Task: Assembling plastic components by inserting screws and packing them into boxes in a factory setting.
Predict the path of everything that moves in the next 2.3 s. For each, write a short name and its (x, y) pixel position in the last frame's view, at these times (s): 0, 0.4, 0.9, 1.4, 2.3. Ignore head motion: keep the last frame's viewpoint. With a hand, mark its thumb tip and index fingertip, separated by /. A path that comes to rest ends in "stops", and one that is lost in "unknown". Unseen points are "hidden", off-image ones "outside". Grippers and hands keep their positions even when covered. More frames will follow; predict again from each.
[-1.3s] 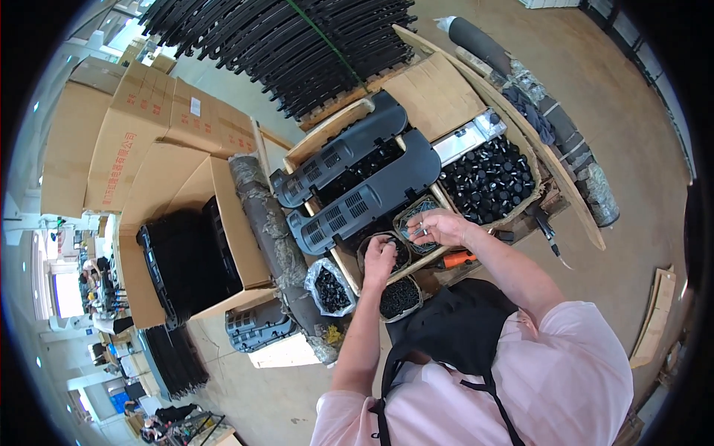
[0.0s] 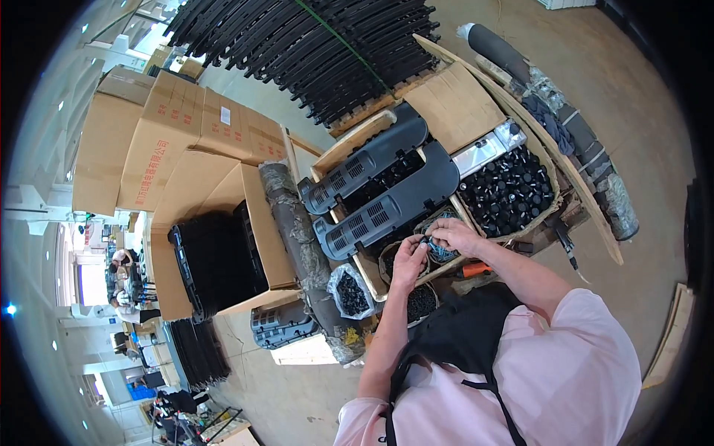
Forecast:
small black plastic clip: (424, 239) (428, 234) (428, 209) (431, 206) hidden
left hand: (425, 244)/(424, 238) (430, 239)/(427, 232) (432, 217)/(425, 206) (432, 211)/(425, 199) (408, 248)/(409, 239)
right hand: (432, 234)/(430, 236) (436, 229)/(435, 225) (439, 207)/(437, 203) (440, 205)/(440, 199) (416, 232)/(419, 236)

